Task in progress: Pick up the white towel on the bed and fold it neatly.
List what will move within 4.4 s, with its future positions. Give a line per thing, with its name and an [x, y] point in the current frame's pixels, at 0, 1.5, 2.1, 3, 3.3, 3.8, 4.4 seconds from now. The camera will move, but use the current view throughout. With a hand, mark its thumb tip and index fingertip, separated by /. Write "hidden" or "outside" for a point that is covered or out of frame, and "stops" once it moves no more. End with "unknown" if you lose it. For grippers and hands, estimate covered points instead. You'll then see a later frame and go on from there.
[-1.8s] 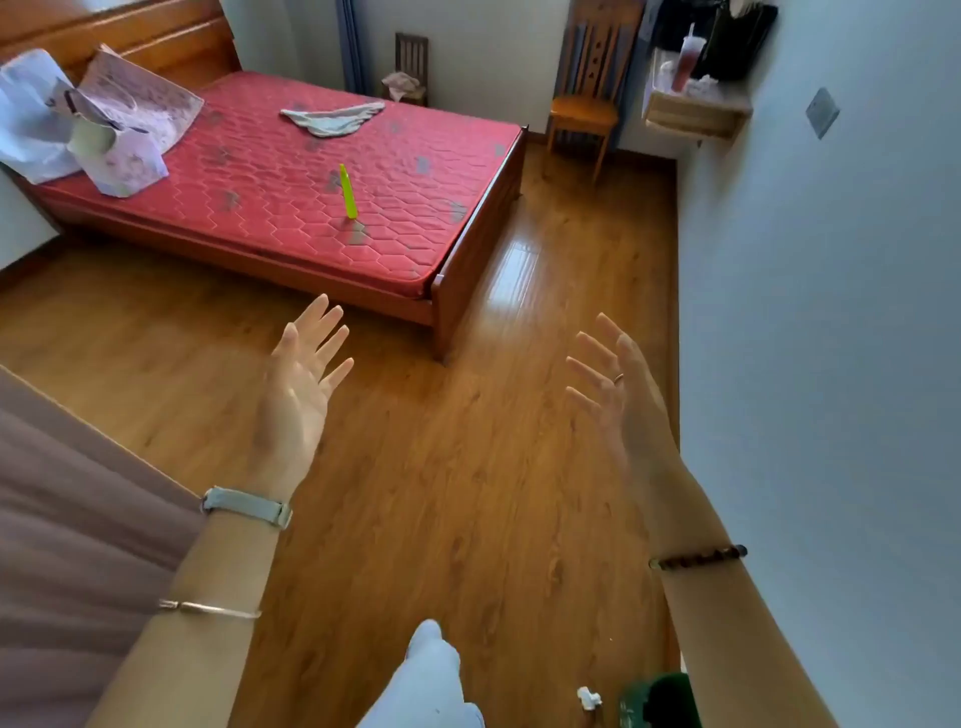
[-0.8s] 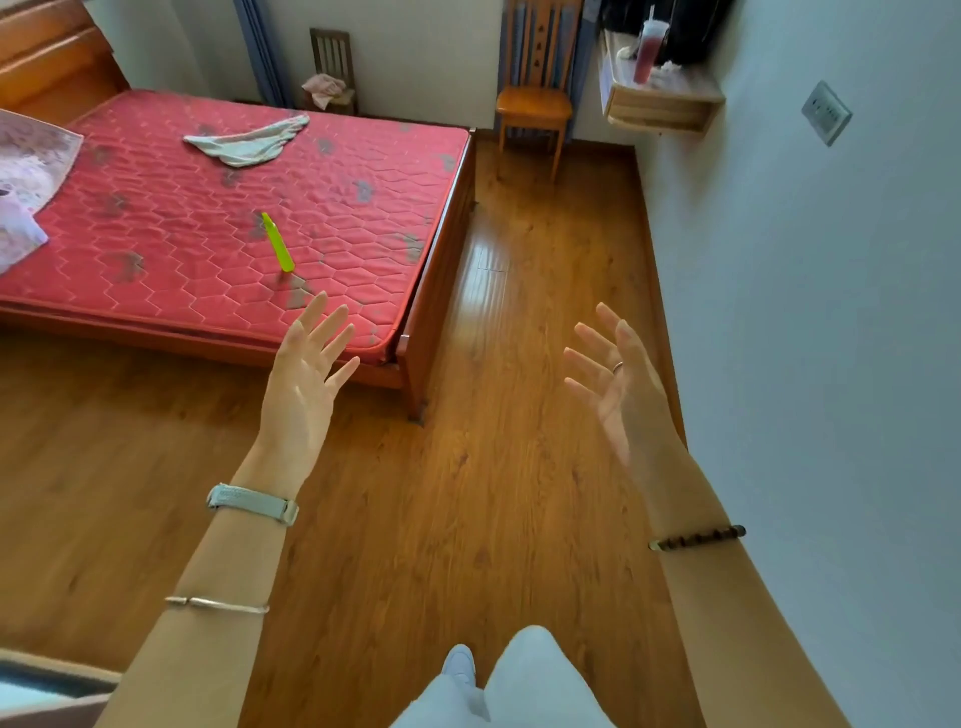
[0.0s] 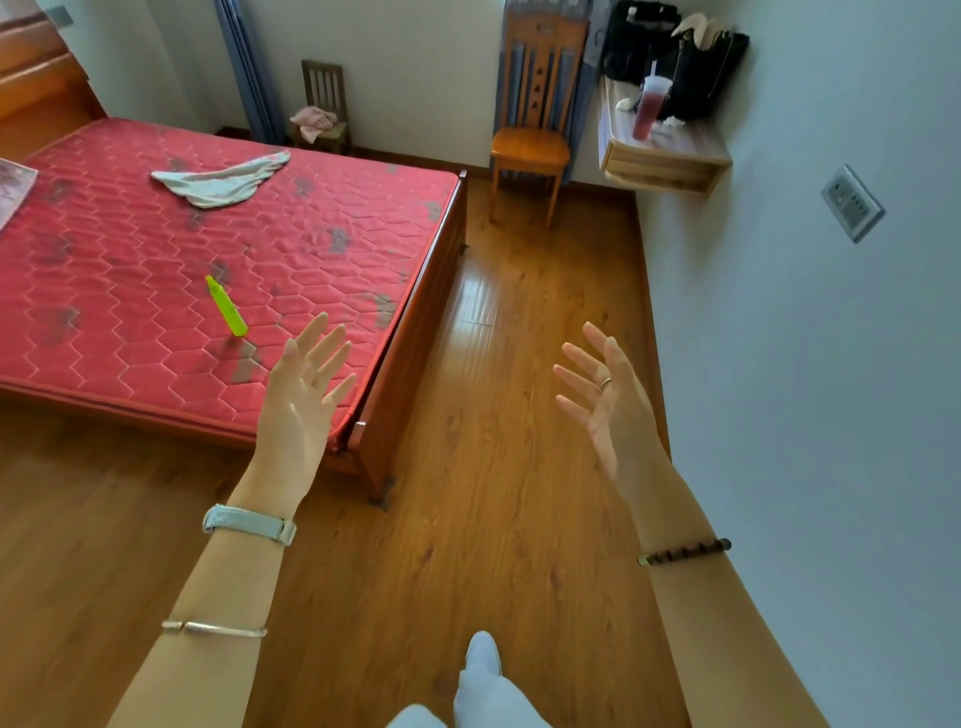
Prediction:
left hand: [294, 341]/[329, 317] [412, 97]/[424, 96] [449, 58]/[453, 60] [451, 23]/[457, 24] [446, 6]/[451, 7] [446, 4]/[450, 5] outside
right hand: [603, 344]/[580, 319] [569, 89]/[563, 112] [580, 38]/[570, 63] [561, 2]/[556, 27] outside/[547, 15] [545, 4]/[540, 9] outside

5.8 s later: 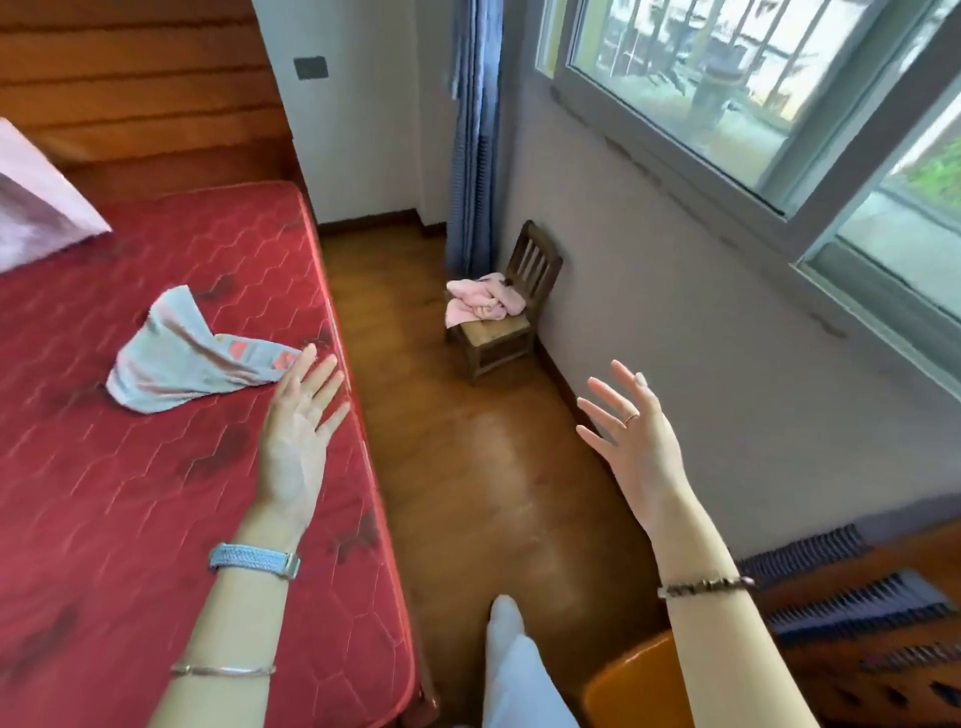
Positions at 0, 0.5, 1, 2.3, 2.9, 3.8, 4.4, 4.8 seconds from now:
right hand: [632, 375]/[612, 361] [511, 221]/[494, 222] [459, 153]/[438, 175] [275, 59]/[265, 72] [172, 42]/[160, 54] [143, 154]/[131, 169] [226, 286]/[212, 286] [234, 297]/[223, 299]

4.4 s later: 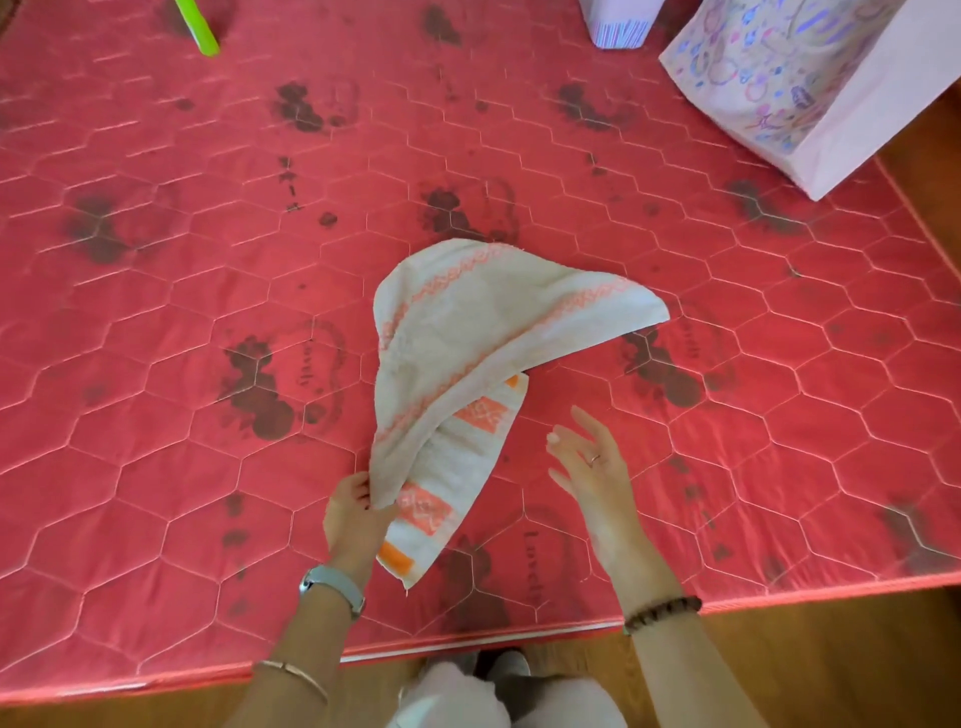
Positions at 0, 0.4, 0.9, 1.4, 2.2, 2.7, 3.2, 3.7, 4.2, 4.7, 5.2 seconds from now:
white towel with orange stripes: [473, 353] [475, 346] [490, 344] [561, 249] [519, 15] outside outside [469, 99] [448, 417] [450, 440] [449, 440]
left hand: [407, 513]/[376, 482] [399, 481]/[395, 485] [427, 313]/[413, 293] outside unknown
right hand: [548, 436]/[567, 405] [510, 456]/[514, 428] [508, 374]/[493, 343] outside unknown

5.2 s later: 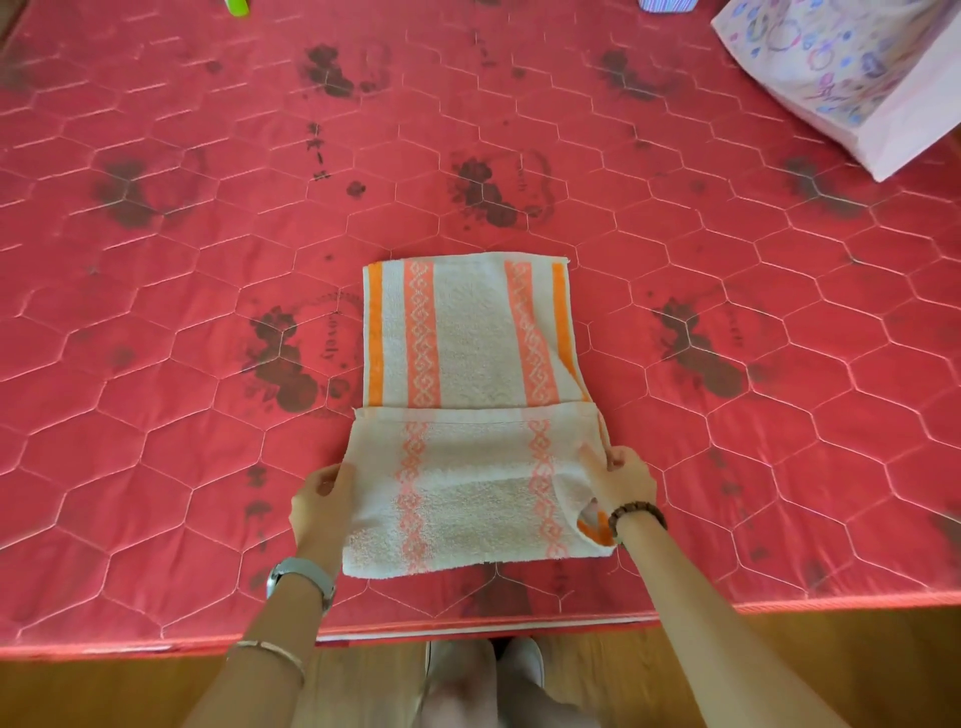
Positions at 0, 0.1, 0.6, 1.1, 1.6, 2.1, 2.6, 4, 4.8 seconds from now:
white towel with orange stripes: [475, 420] [474, 421] [477, 429] [480, 438] [483, 435] [480, 415] [483, 398] [488, 447] [487, 480]
left hand: [343, 465]/[344, 464] [348, 477]/[352, 481] [355, 515]/[360, 534] [356, 450]/[355, 447] [361, 409]/[351, 397] [374, 307]/[358, 297] [383, 265]/[375, 259] [369, 353]/[364, 349] [370, 536]/[373, 521]
right hand: [580, 444]/[597, 465] [567, 464]/[592, 495] [607, 504]/[610, 520] [591, 436]/[593, 440] [594, 392]/[600, 384] [562, 302]/[581, 291] [577, 272]/[591, 258] [611, 353]/[612, 343] [616, 522]/[614, 510]

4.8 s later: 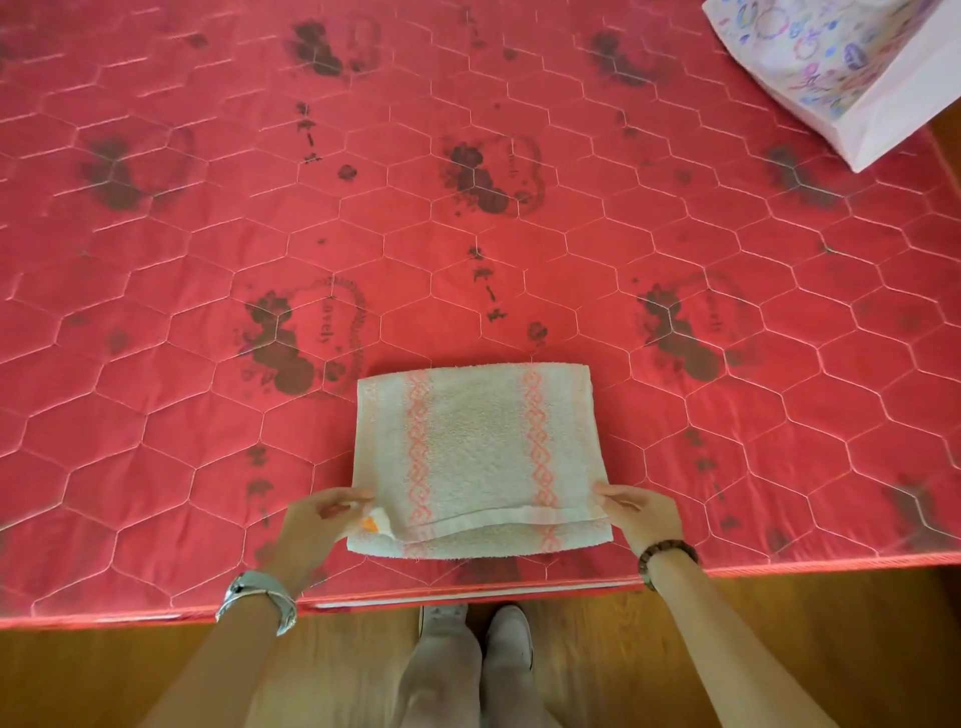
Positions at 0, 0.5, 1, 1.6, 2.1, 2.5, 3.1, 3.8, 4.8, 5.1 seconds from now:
white towel with orange stripes: [478, 458] [476, 463] [476, 465] [478, 385] [478, 379] [482, 368] [539, 374] [542, 382] stops
left hand: [368, 510]/[371, 497] [348, 527]/[363, 491] [368, 418]/[353, 400] [388, 319]/[374, 306] [381, 378]/[372, 367] [413, 370]/[408, 334] [538, 405]/[516, 339] [496, 319]/[483, 294] [539, 340]/[527, 317] [546, 392]/[529, 347]
right hand: [596, 496]/[595, 484] [603, 538]/[589, 493] [582, 417]/[587, 392] [584, 325]/[591, 305] [486, 364]/[487, 342] [455, 332]/[444, 331] [578, 369]/[578, 344] [562, 334]/[577, 342] [553, 338]/[570, 309] [552, 388]/[575, 351]

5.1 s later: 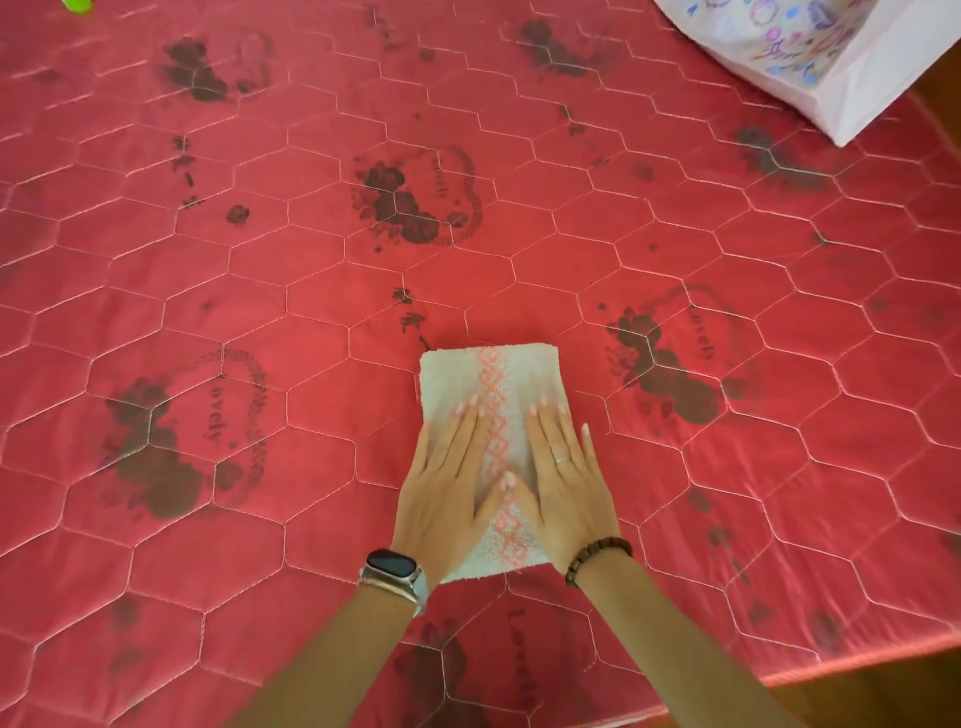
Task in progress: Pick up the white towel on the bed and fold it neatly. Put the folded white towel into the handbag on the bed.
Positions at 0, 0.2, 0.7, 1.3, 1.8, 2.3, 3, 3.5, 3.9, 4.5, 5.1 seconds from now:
white towel with orange stripes: [500, 455] [500, 455] [500, 455] [500, 455] [502, 462] [522, 488] [512, 522] [508, 516] stops
left hand: [505, 472]/[478, 413] [499, 491]/[469, 428] [492, 451]/[487, 400] [460, 416]/[431, 365] [463, 385]/[450, 379] [481, 489]/[493, 482] [451, 557]/[481, 557] [492, 533]/[490, 474] [471, 535]/[459, 475] [469, 541]/[422, 481] [467, 489]/[448, 493]
right hand: [511, 467]/[537, 411] [529, 491]/[554, 432] [517, 456]/[517, 404] [536, 414]/[533, 371] [567, 428]/[507, 478] [622, 407]/[540, 458] [558, 508]/[568, 481] [514, 524]/[518, 465] [533, 527]/[544, 468] [548, 510]/[599, 455] [549, 493]/[556, 490]

